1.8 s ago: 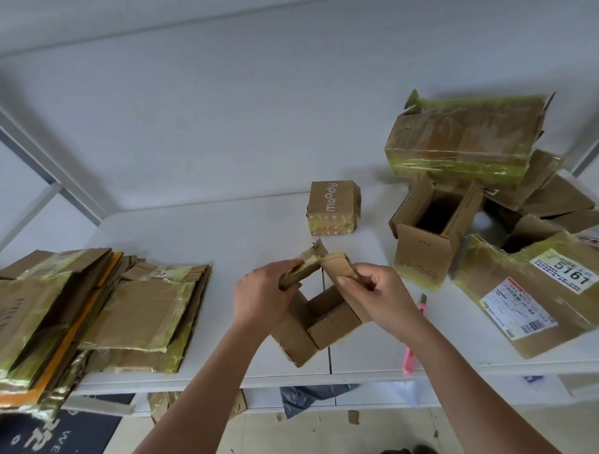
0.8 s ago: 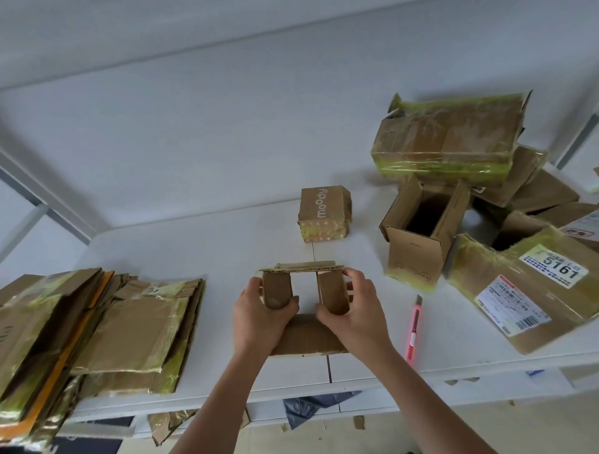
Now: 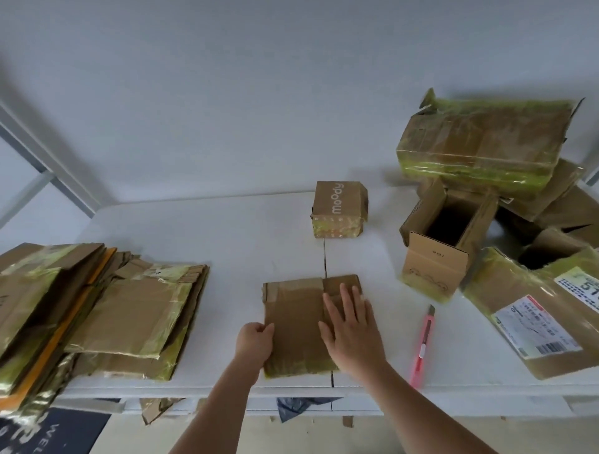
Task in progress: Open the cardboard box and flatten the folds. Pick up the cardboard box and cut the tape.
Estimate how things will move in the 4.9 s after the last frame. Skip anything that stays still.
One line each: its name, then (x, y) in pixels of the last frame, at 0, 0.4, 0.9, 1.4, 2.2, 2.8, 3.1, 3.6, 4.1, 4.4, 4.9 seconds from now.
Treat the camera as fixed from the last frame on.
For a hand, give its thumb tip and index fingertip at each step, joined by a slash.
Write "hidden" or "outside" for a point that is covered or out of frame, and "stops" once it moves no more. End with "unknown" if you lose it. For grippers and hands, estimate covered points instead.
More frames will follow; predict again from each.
small plain brown cardboard box: (309, 325) (309, 323) (142, 293) (139, 320) (136, 311) stops
small 'moody' cardboard box: (339, 209) (339, 209) (339, 209) (339, 209) (339, 209) (337, 209) (316, 234) (321, 277) (331, 296) (329, 300) (335, 309)
pink utility knife: (423, 347) (423, 347) (423, 347) (423, 347) (423, 347) (423, 347) (423, 347) (423, 347) (423, 347) (401, 343) (374, 280)
left hand: (269, 322)/(273, 333) (267, 322)/(272, 329) (132, 324)/(142, 329) (140, 340)/(100, 323) (194, 285)/(201, 264) (273, 260)/(271, 240) (263, 261)/(261, 252) (292, 278)/(289, 263) (342, 297)/(301, 252) (340, 301)/(300, 266) (335, 303)/(303, 280)
right hand: (323, 318)/(330, 304) (327, 311)/(332, 307) (177, 289)/(169, 264) (165, 325)/(160, 301) (308, 236)/(308, 211) (338, 215)/(339, 201) (328, 231)/(319, 232) (341, 302)/(342, 293) (424, 320)/(408, 298) (417, 331)/(416, 326) (348, 257)/(350, 269)

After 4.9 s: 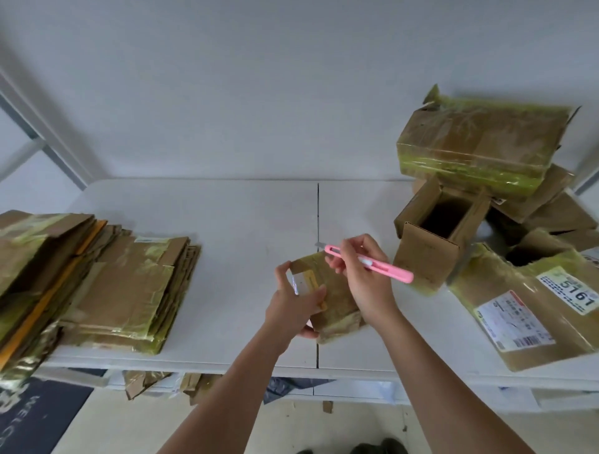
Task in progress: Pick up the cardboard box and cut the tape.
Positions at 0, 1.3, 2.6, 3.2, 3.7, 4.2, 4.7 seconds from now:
small 'moody' cardboard box: (325, 295) (326, 296) (355, 306) (362, 301) (362, 303) (367, 307) (368, 305)
pink utility knife: (367, 263) (336, 293) (475, 360) (493, 344) (486, 345) (503, 376) (510, 411)
left hand: (326, 288)/(296, 264) (307, 285)/(298, 262) (342, 302)/(320, 284) (359, 298)/(350, 264) (359, 312)/(347, 262) (362, 313)/(356, 264) (363, 309)/(356, 260)
right hand: (342, 244)/(342, 256) (324, 272)/(332, 279) (430, 320)/(424, 336) (432, 307)/(434, 317) (425, 309)/(429, 322) (437, 335)/(440, 348) (438, 360)/(437, 370)

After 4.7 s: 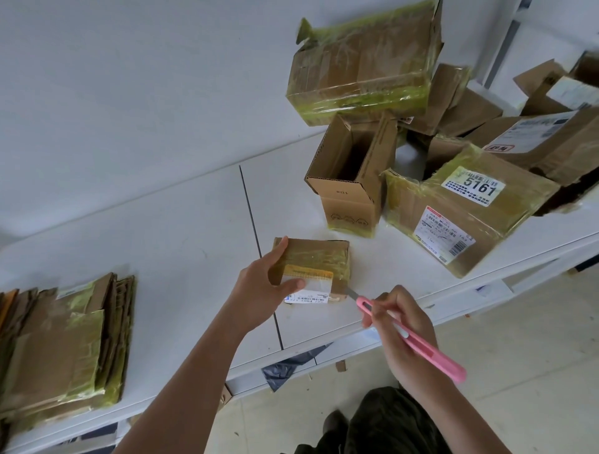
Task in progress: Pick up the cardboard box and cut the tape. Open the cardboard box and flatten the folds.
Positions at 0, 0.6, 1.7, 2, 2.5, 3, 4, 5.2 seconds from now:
small 'moody' cardboard box: (313, 271) (291, 261) (275, 295) (275, 292) (274, 290) (275, 291) (275, 292) (221, 281)
pink utility knife: (409, 338) (396, 320) (345, 287) (335, 283) (334, 271) (338, 266) (356, 298) (312, 280)
left hand: (301, 278)/(282, 232) (292, 256)/(257, 239) (280, 282)/(255, 244) (285, 288)/(255, 245) (284, 283)/(256, 244) (280, 285)/(255, 244) (280, 284)/(255, 246) (210, 292)/(202, 270)
right hand: (373, 301)/(376, 311) (372, 282)/(372, 287) (323, 257)/(326, 262) (315, 255)/(317, 261) (313, 248)/(317, 257) (314, 249)/(319, 260) (324, 280)/(332, 291) (217, 285)/(235, 250)

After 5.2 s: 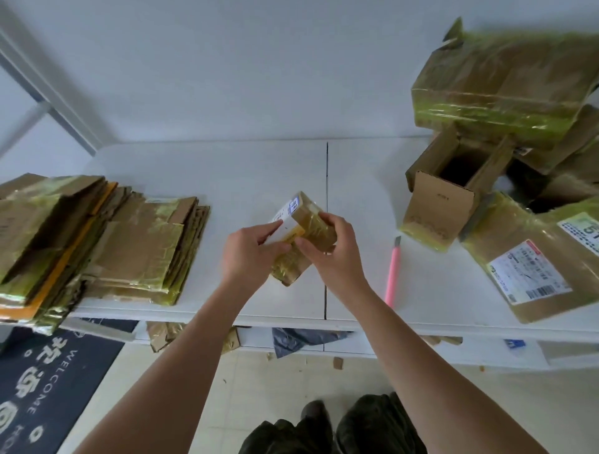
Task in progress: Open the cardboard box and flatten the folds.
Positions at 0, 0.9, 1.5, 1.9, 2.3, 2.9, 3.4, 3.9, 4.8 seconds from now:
small 'moody' cardboard box: (299, 237) (300, 248) (301, 247) (310, 243) (330, 250) (321, 249) (314, 243) (315, 243) (306, 234)
left hand: (288, 243)/(286, 221) (276, 240)/(272, 259) (268, 237)/(257, 257) (291, 232)/(283, 224) (313, 253)/(303, 233) (303, 241)/(298, 234) (295, 254)/(284, 215) (275, 236)/(279, 216) (291, 227)/(258, 205)
right hand: (297, 239)/(319, 215) (303, 235)/(321, 215) (333, 250)/(338, 198) (318, 235)/(326, 212) (337, 253)/(352, 238) (334, 246)/(349, 234) (332, 241)/(345, 220) (328, 237)/(340, 216) (352, 233)/(352, 249)

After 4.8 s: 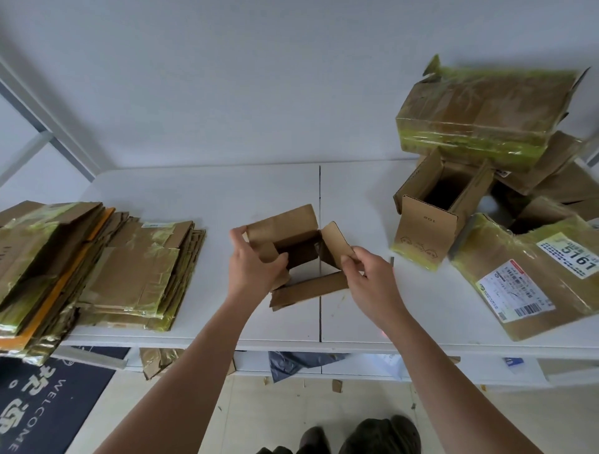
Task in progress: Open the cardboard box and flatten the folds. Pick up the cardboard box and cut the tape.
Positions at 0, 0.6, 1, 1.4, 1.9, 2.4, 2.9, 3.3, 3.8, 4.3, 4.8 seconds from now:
small 'moody' cardboard box: (299, 257) (282, 295) (284, 297) (279, 297) (278, 297) (264, 295) (130, 260) (138, 268) (129, 263) (133, 258) (133, 258)
oblong taped cardboard box marked 10#: (438, 207) (438, 207) (438, 207) (438, 207) (438, 207) (438, 207) (438, 207) (438, 207) (438, 207) (438, 207) (413, 210)
left hand: (285, 250)/(253, 230) (224, 325)/(241, 301) (252, 307)/(236, 301) (244, 272)/(240, 287) (234, 280)/(235, 291) (214, 300)/(222, 311) (113, 286)/(69, 277) (135, 283)/(127, 265) (134, 284)/(131, 266) (308, 252)/(304, 222) (339, 247)/(319, 226)
right hand: (344, 255)/(344, 271) (346, 305)/(317, 305) (304, 285)/(306, 285) (284, 297)/(291, 268) (282, 299)/(285, 270) (305, 295)/(303, 274) (174, 233)/(174, 216) (161, 249)/(175, 226) (167, 255)/(184, 228) (405, 228)/(429, 179) (441, 181)/(454, 173)

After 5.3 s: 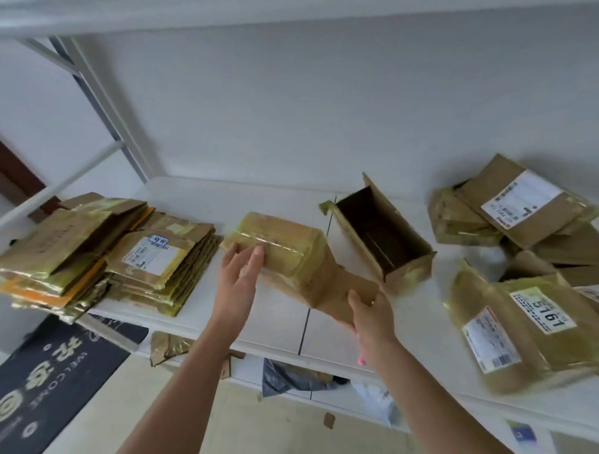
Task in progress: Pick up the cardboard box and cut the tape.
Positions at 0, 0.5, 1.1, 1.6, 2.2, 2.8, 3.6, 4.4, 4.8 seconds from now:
pink utility knife: (361, 356) (361, 356) (397, 324) (356, 282) (340, 285) (331, 288) (400, 358) (457, 366) (441, 341)
oblong taped cardboard box marked 10#: (290, 260) (276, 281) (292, 282) (329, 315) (336, 312) (336, 310) (332, 312) stops
left hand: (262, 247)/(269, 243) (275, 288)/(267, 257) (305, 280)/(296, 255) (298, 293)/(298, 277) (293, 280)/(275, 266) (289, 281)/(277, 267) (289, 279)/(285, 261) (284, 289)/(278, 275) (300, 288)/(299, 269)
right hand: (348, 289)/(355, 286) (385, 322)/(368, 300) (377, 298)/(385, 307) (327, 266)/(331, 267) (314, 273)/(314, 271) (305, 276)/(310, 277) (356, 337)/(365, 345) (418, 336)/(426, 350) (419, 312)/(413, 317)

